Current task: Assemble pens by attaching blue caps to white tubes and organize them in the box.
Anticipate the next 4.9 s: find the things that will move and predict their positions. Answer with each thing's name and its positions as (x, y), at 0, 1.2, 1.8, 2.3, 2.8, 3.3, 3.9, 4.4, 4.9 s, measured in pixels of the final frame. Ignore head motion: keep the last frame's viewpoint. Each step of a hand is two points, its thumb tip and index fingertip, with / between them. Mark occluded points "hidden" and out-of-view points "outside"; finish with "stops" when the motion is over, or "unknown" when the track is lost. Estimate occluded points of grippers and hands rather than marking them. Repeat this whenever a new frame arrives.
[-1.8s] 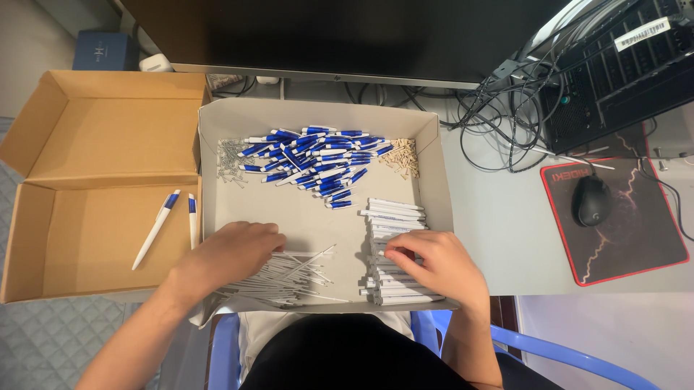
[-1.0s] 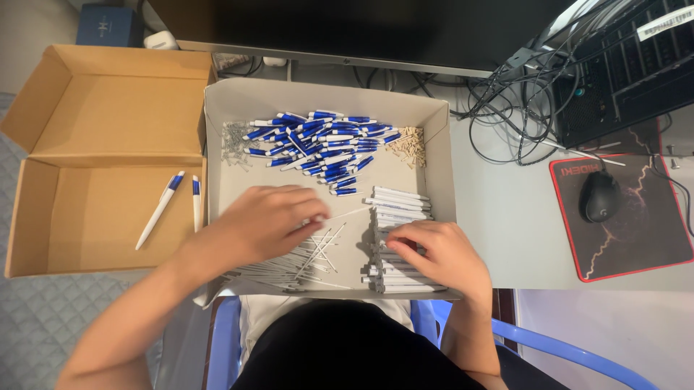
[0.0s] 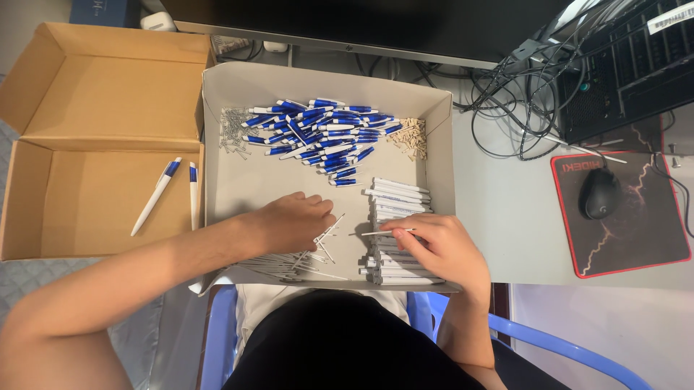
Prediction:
thin white ink refill: (388, 232) (388, 232) (391, 232) (397, 237) (394, 233) (397, 232) (405, 224) (423, 220) (420, 223)
thin white ink refill: (329, 230) (335, 243) stops
small metal spring: hidden hidden hidden (363, 190) (401, 214) (405, 217) (404, 218) (405, 212) (402, 217)
left hand: (310, 245)/(315, 229) (229, 157)/(237, 164) (239, 157)/(245, 157) (359, 192)/(355, 187) (399, 213)/(398, 209) (404, 219)/(404, 215) (400, 215)/(397, 215) (363, 169)/(371, 163) (365, 171)/(372, 168)
right hand: (397, 228)/(378, 228) (396, 229)/(378, 229) (396, 230)/(380, 232) (396, 227)/(395, 244) (388, 230)/(401, 246) (388, 232)/(404, 248) (399, 225)/(411, 245) (413, 216)/(408, 212) (409, 223)/(409, 219)

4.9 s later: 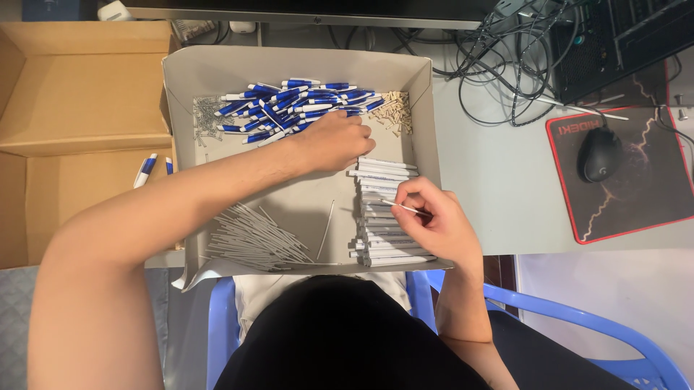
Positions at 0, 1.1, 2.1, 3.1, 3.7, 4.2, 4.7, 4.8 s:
thin white ink refill: (408, 208) (425, 208) (333, 192) hidden hidden hidden hidden hidden
thin white ink refill: (325, 230) (325, 230) (325, 230) (325, 230) (307, 222) (286, 224) (290, 229) (290, 229)
white pen barrel: hidden (350, 135) (316, 193) (298, 179) (288, 174) (287, 174) (291, 180) (291, 184)
small metal spring: (388, 203) (408, 203) hidden hidden hidden hidden hidden hidden
left hand: (353, 156)/(360, 152) (351, 142)/(351, 133) (325, 198)/(316, 191) (296, 181)/(299, 175) (285, 177)/(285, 171) (283, 178)/(284, 171) (288, 183)/(288, 174) (288, 185)/(290, 175)
right hand: (397, 208)/(396, 204) (410, 207)/(413, 205) (348, 187)/(348, 198) (334, 210)/(324, 210) (323, 216)/(317, 208) (307, 230)/(303, 223) (336, 174)/(333, 168) (334, 174)/(331, 167)

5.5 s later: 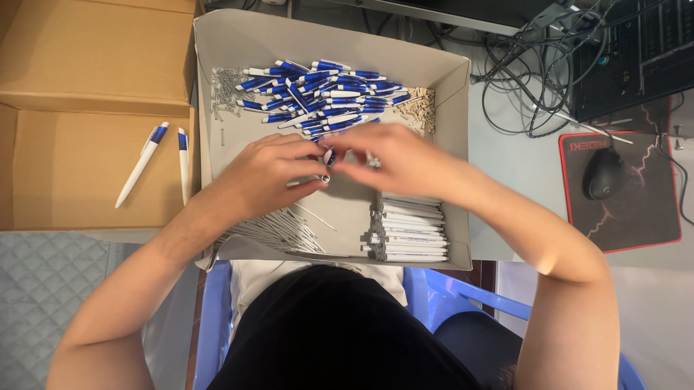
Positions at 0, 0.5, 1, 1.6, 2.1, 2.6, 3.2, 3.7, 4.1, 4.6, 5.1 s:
blue pen cap with white clip: (329, 157) (334, 157) (333, 165) (333, 167) (330, 169) (329, 164) (331, 158) (331, 156) (333, 158) (334, 158) (345, 152)
right hand: (344, 158)/(327, 146) (422, 124)/(426, 127) (405, 123)/(404, 119) (352, 160)/(338, 161) (343, 161)/(332, 166) (341, 167)/(332, 158) (336, 163)/(335, 151) (335, 159)/(337, 151) (341, 151)/(341, 149) (342, 156)/(338, 155) (343, 154)/(337, 147)

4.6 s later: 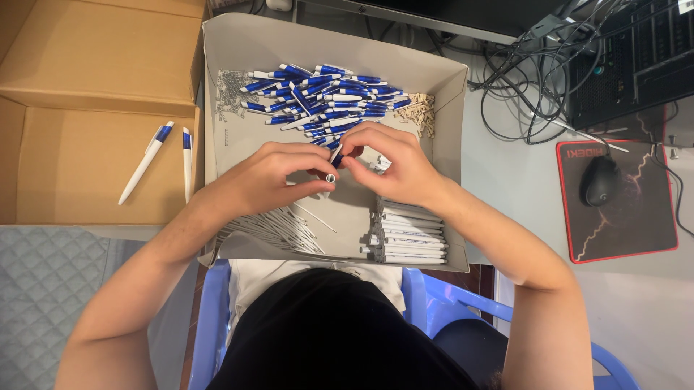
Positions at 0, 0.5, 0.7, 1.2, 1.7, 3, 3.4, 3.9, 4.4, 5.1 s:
white pen barrel: (329, 184) (327, 178) (319, 155) (313, 153) (309, 160) (310, 166) (310, 167) (317, 166) (332, 173) (343, 185)
blue pen cap with white clip: (337, 156) (348, 150) (362, 145) (354, 153) (348, 159) (347, 165) (349, 165) (351, 163) (375, 171) (384, 178)
left hand: (330, 188)/(336, 183) (329, 184)/(337, 177) (322, 163)/(329, 154) (321, 152)/(329, 148) (323, 159)/(333, 155) (326, 168)/(332, 164) (326, 167)/(334, 165) (327, 168)/(336, 165) (344, 177)/(350, 170) (344, 188)/(367, 185)
right hand: (344, 156)/(341, 155) (345, 154)/(340, 147) (362, 148)/(357, 141) (350, 153)/(337, 147) (343, 161)/(336, 154) (339, 171)/(332, 159) (339, 169)/(334, 159) (338, 171)/(336, 161) (360, 175)/(363, 163) (380, 186)/(372, 172)

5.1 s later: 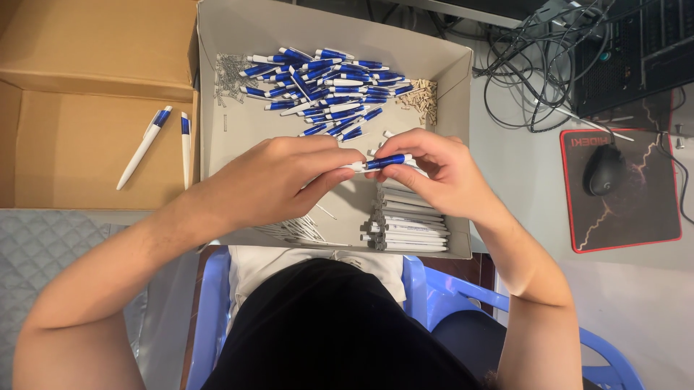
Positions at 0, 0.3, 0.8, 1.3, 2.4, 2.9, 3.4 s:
white pen barrel: (345, 168) (342, 169) (348, 173) (342, 184) (346, 187) (345, 189) (352, 190)
blue pen cap with white clip: (387, 163) (382, 166) (383, 172) (373, 186) (378, 183) stops
left hand: (346, 172)/(369, 168) (344, 173)/(366, 168) (349, 177)/(365, 177) (347, 191)/(351, 184) (345, 193)/(359, 182) (343, 193)/(358, 182) (347, 194)/(366, 183)
right hand: (383, 170)/(375, 156) (380, 174)/(376, 159) (380, 177)/(378, 168) (371, 197)/(362, 176) (397, 186)/(391, 179) (397, 187)/(390, 184) (395, 186)/(390, 193)

